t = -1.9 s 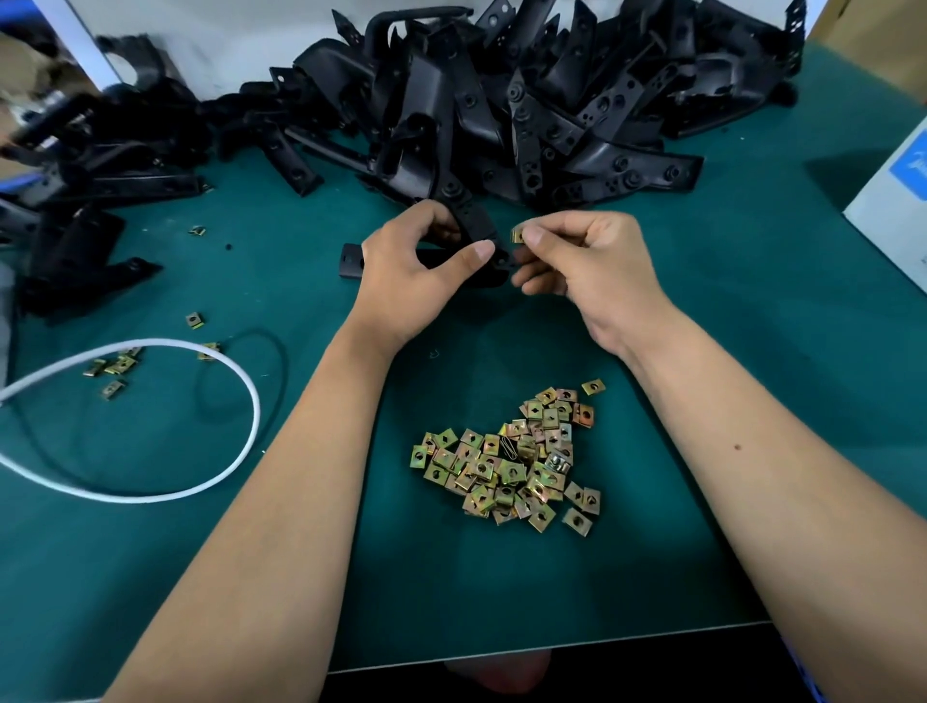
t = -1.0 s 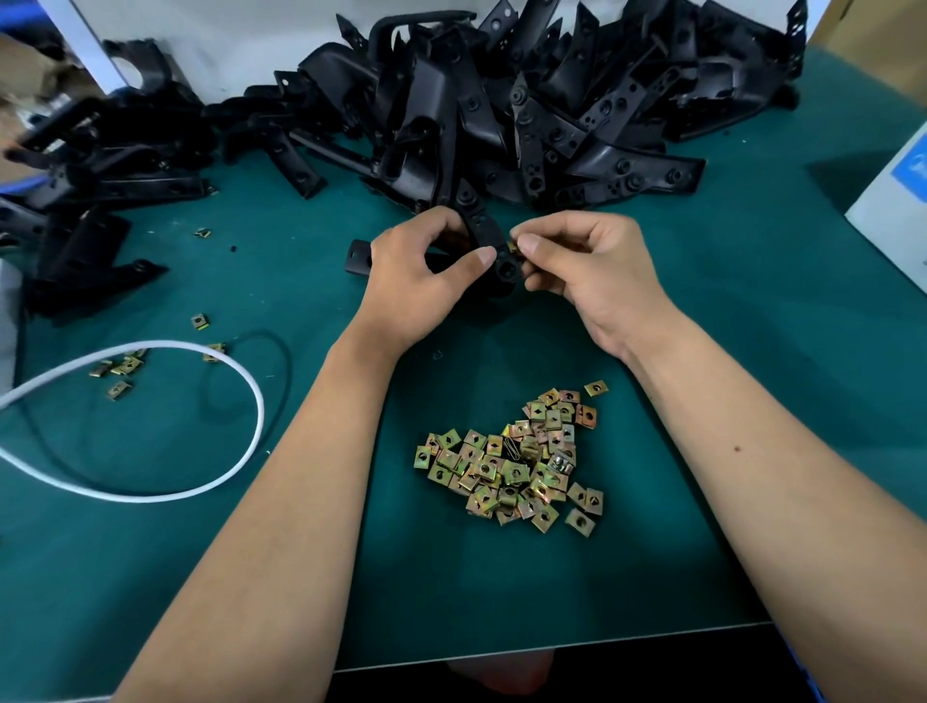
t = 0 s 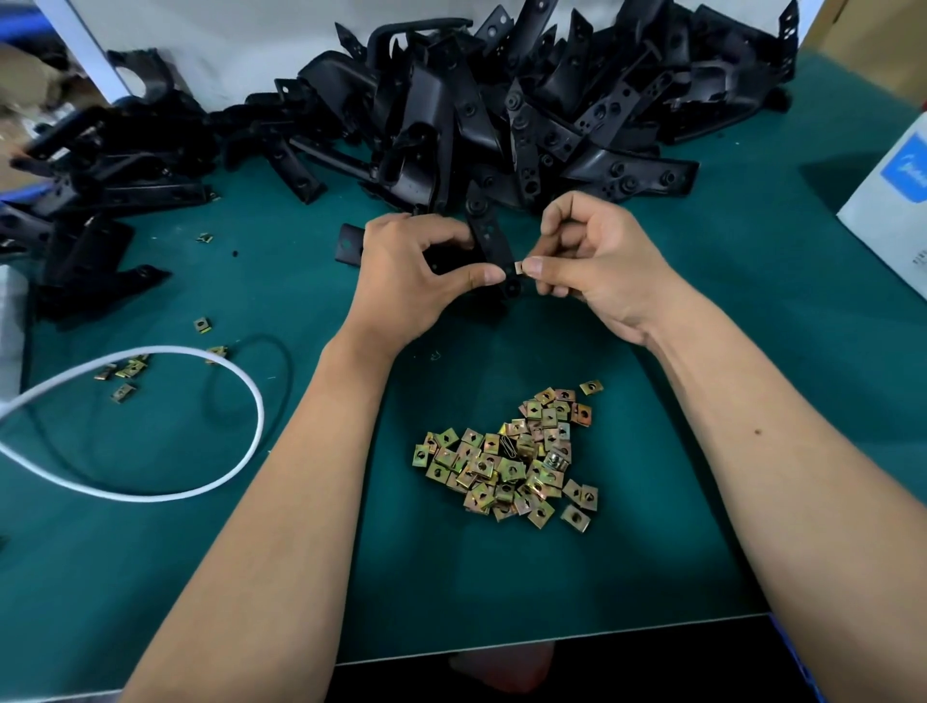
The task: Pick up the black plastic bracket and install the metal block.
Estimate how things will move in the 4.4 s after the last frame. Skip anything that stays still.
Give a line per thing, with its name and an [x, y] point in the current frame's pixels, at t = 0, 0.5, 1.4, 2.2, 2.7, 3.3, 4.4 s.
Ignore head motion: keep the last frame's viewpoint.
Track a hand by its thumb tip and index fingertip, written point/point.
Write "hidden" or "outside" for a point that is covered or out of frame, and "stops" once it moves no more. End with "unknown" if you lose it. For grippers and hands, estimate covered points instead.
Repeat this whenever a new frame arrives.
black plastic bracket: [472, 254] [479, 255] [505, 270] [495, 270] [495, 268] [504, 264] [515, 259]
brass-colored metal clip: [519, 267] [519, 274] [537, 262] [527, 267] [529, 270] [543, 279] [555, 273]
brass-colored metal clip: [591, 387] [591, 387] [583, 386] [545, 236] [548, 238] [540, 230] [546, 226]
left hand: [504, 264]/[475, 253] [519, 268]/[478, 257] [526, 260]/[505, 276] [517, 254]/[490, 272] [519, 260]/[494, 270] [535, 264]/[510, 264] [541, 261]/[525, 263]
right hand: [526, 272]/[549, 237] [524, 275]/[547, 243] [589, 406]/[575, 374] [553, 241]/[544, 231] [555, 246]/[527, 229] [548, 226]/[550, 214] [557, 216]/[555, 208]

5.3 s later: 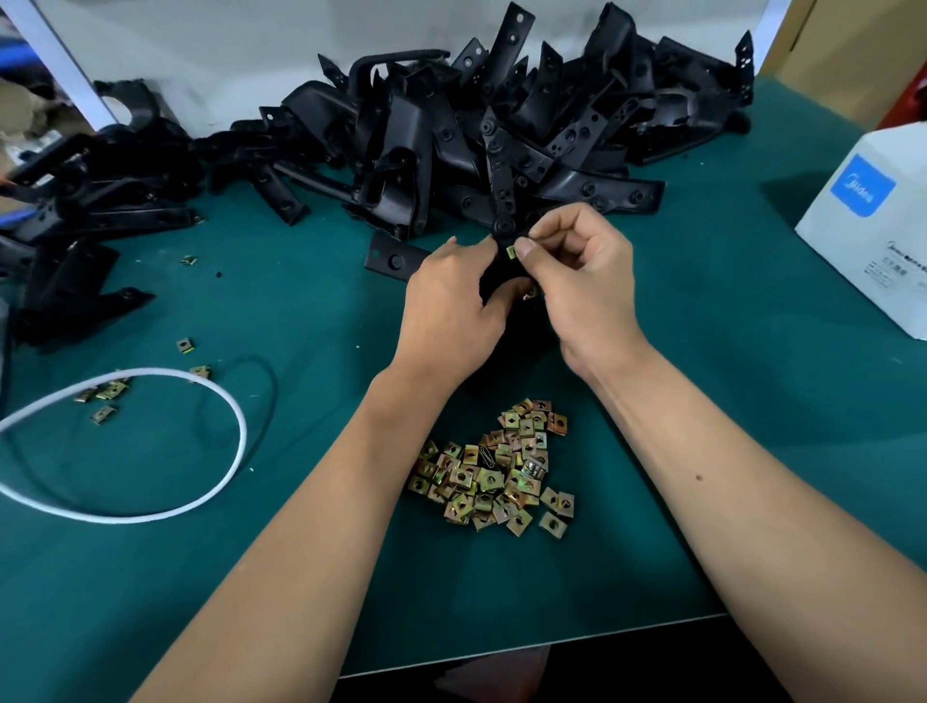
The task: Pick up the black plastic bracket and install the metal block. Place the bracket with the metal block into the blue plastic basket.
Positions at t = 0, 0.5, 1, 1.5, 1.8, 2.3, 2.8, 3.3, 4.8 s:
black plastic bracket: [495, 271] [490, 272] [488, 272] [639, 251] outside outside outside hidden hidden
black plastic bracket: [406, 148] [406, 148] [406, 148] [406, 148] [406, 148] [406, 148] [406, 148] [406, 148] [462, 187]
left hand: [522, 277]/[496, 279] [511, 267]/[492, 277] [496, 277]/[488, 284] [600, 286]/[596, 276] outside outside outside [621, 268]/[651, 240] [479, 239]/[478, 236]
right hand: [521, 251]/[532, 241] [523, 240]/[507, 238] [502, 248]/[507, 255] [615, 261]/[624, 267] outside outside outside [633, 321]/[651, 280] [529, 214]/[550, 153]

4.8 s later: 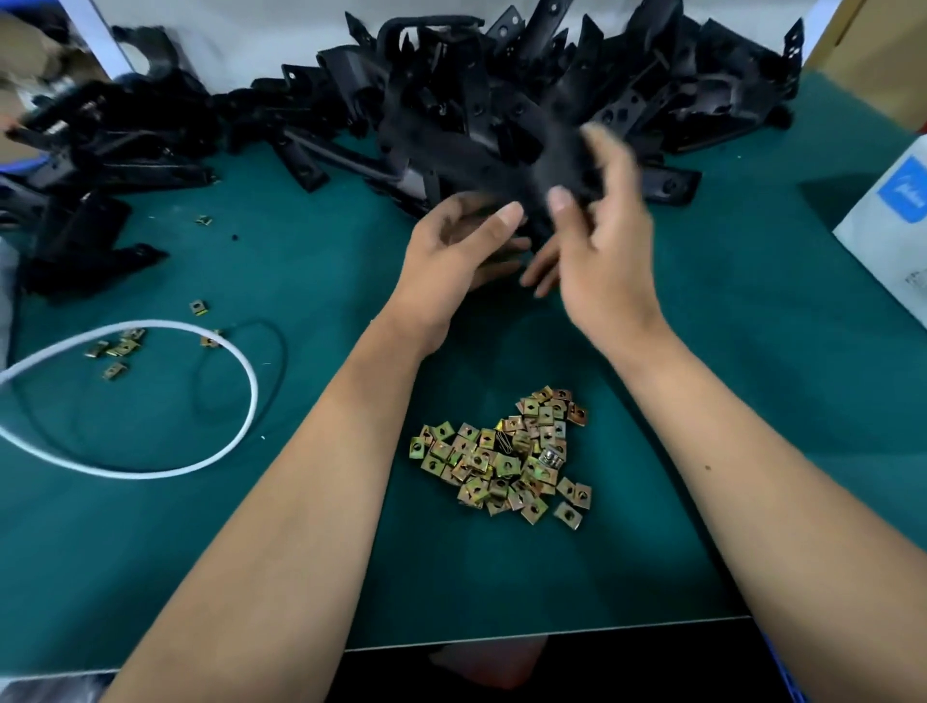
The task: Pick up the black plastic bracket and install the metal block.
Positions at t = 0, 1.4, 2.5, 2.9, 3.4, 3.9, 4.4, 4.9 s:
black plastic bracket: [492, 162] [396, 198] [424, 206] [424, 203] [420, 202] [422, 203] stops
brass-colored metal clip: hidden [463, 278] [501, 240] [501, 239] [500, 237] [507, 245] [497, 247] [497, 243]
left hand: [509, 218]/[507, 215] [450, 219]/[434, 202] [480, 231]/[460, 207] [479, 229]/[461, 206] [471, 226]/[455, 207] [474, 227]/[459, 210] [474, 227]/[463, 213] [480, 230]/[473, 214]
right hand: [565, 194]/[591, 131] [471, 288]/[467, 282] [498, 257]/[496, 231] [500, 256]/[501, 233] [503, 255]/[500, 232] [512, 246]/[514, 242] [505, 247]/[499, 240] [504, 253]/[500, 248]

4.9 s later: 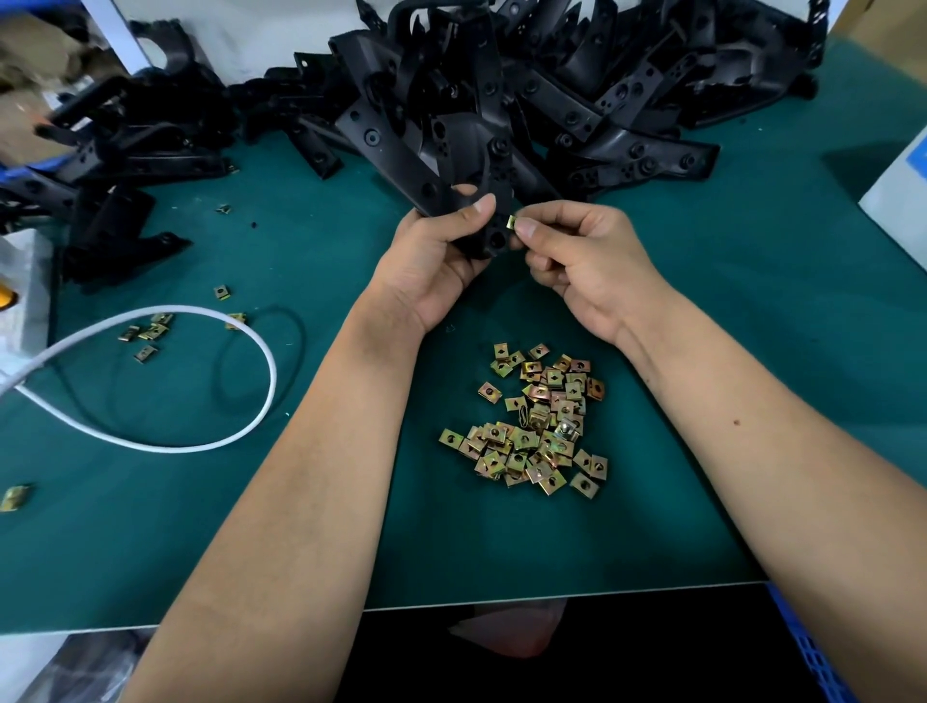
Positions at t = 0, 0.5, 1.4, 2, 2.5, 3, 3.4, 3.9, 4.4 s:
black plastic bracket: [440, 187] [448, 188] [466, 183] [412, 189] [416, 189] [445, 191] [455, 186] stops
brass-colored metal clip: [511, 222] [518, 231] [524, 235] [477, 227] [477, 223] [490, 245] [504, 241] stops
brass-colored metal clip: [517, 358] [517, 358] [517, 358] [517, 358] [489, 265] [532, 195] [539, 195] [528, 198] [533, 200]
left hand: [495, 209]/[487, 193] [503, 217]/[493, 195] [523, 230]/[512, 203] [471, 195]/[459, 186] [469, 189]/[473, 190] [491, 206]/[481, 208] [500, 203]/[487, 202] [503, 203]/[493, 204] [501, 201]/[501, 198]
right hand: [519, 231]/[515, 226] [521, 242]/[538, 212] [525, 240]/[544, 210] [485, 326]/[496, 322] [491, 266]/[503, 268] [535, 207]/[539, 201] [546, 206]/[544, 198] [535, 209]/[537, 203] [540, 210]/[547, 192]

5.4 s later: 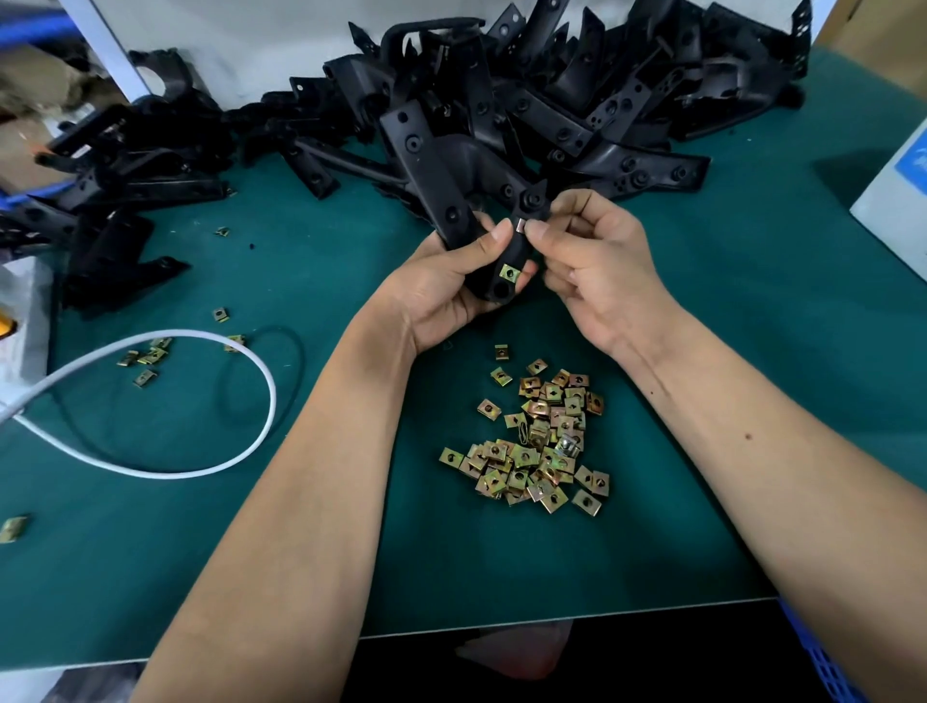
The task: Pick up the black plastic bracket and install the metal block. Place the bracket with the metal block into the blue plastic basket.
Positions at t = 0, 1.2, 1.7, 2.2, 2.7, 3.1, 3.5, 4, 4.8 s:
black plastic bracket: [463, 223] [482, 214] outside outside outside outside hidden hidden hidden
black plastic bracket: [481, 162] [481, 162] [481, 162] [481, 162] [481, 162] [481, 162] [481, 162] [515, 129] [392, 186]
brass-colored metal clip: [521, 226] hidden hidden hidden hidden [570, 308] stops
left hand: [510, 232]/[517, 231] [528, 256]/[508, 232] [902, 242]/[891, 181] outside outside outside [705, 239]/[709, 204] [468, 216]/[470, 220] [343, 145]/[357, 158]
right hand: [529, 233]/[553, 218] [518, 207]/[531, 242] outside outside outside outside [703, 251]/[700, 222] [574, 216]/[583, 223] [491, 359]/[493, 346]

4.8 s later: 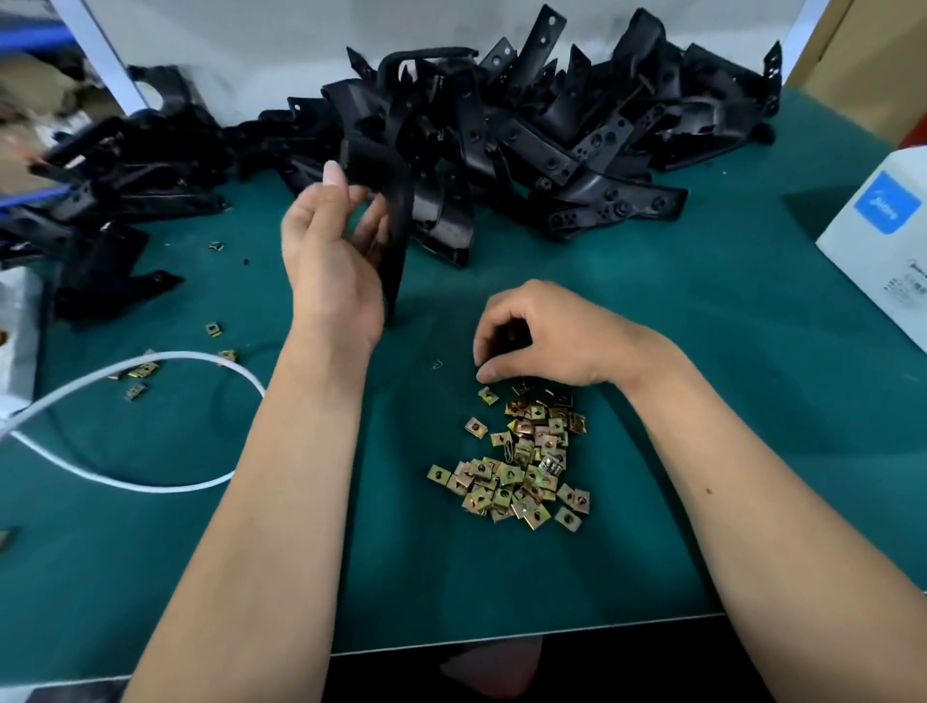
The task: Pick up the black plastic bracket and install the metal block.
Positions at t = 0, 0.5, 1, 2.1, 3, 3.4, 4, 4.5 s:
black plastic bracket: [385, 210] [455, 271] [464, 277] [466, 279] [469, 278] [466, 279] [462, 278] [472, 281]
brass-colored metal clip: [554, 330] [554, 330] [554, 330] hidden hidden hidden [532, 331] [537, 269]
brass-colored metal clip: [484, 373] [528, 259] [530, 264] [520, 270] [508, 278] [503, 274] [498, 269] [506, 277]
left hand: [340, 172]/[352, 184] [491, 262]/[444, 230] [518, 289]/[461, 228] [524, 286]/[475, 248] [526, 284]/[471, 256] [518, 282]/[460, 238] [516, 272]/[469, 252] [520, 286]/[478, 242]
right hand: [478, 378]/[480, 365] [534, 265]/[523, 253] [532, 249]/[531, 269] [521, 252]/[529, 278] [518, 248]/[509, 282] [526, 240]/[532, 286] [522, 333]/[548, 332] [550, 264]/[531, 260]

